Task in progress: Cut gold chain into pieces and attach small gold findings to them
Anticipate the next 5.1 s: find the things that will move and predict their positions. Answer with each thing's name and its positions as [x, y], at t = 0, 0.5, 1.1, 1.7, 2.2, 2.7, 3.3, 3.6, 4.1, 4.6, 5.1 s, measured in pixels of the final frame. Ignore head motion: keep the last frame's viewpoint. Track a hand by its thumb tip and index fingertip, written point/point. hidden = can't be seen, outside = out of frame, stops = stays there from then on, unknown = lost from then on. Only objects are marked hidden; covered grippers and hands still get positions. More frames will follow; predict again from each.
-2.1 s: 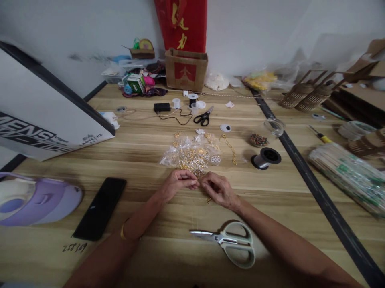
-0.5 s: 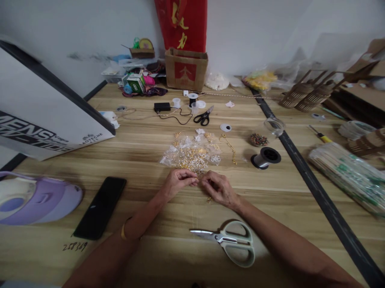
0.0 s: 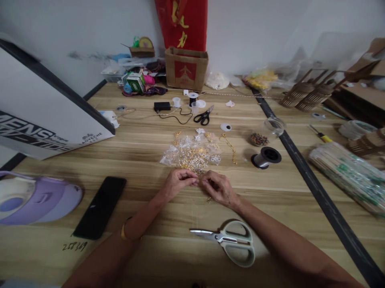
left hand: [199, 181]/[197, 178] [199, 181]/[198, 179] [198, 187]/[199, 189] [200, 187]/[199, 191] [197, 178]/[196, 175] [198, 178]/[195, 176] [200, 180]/[197, 177] stops

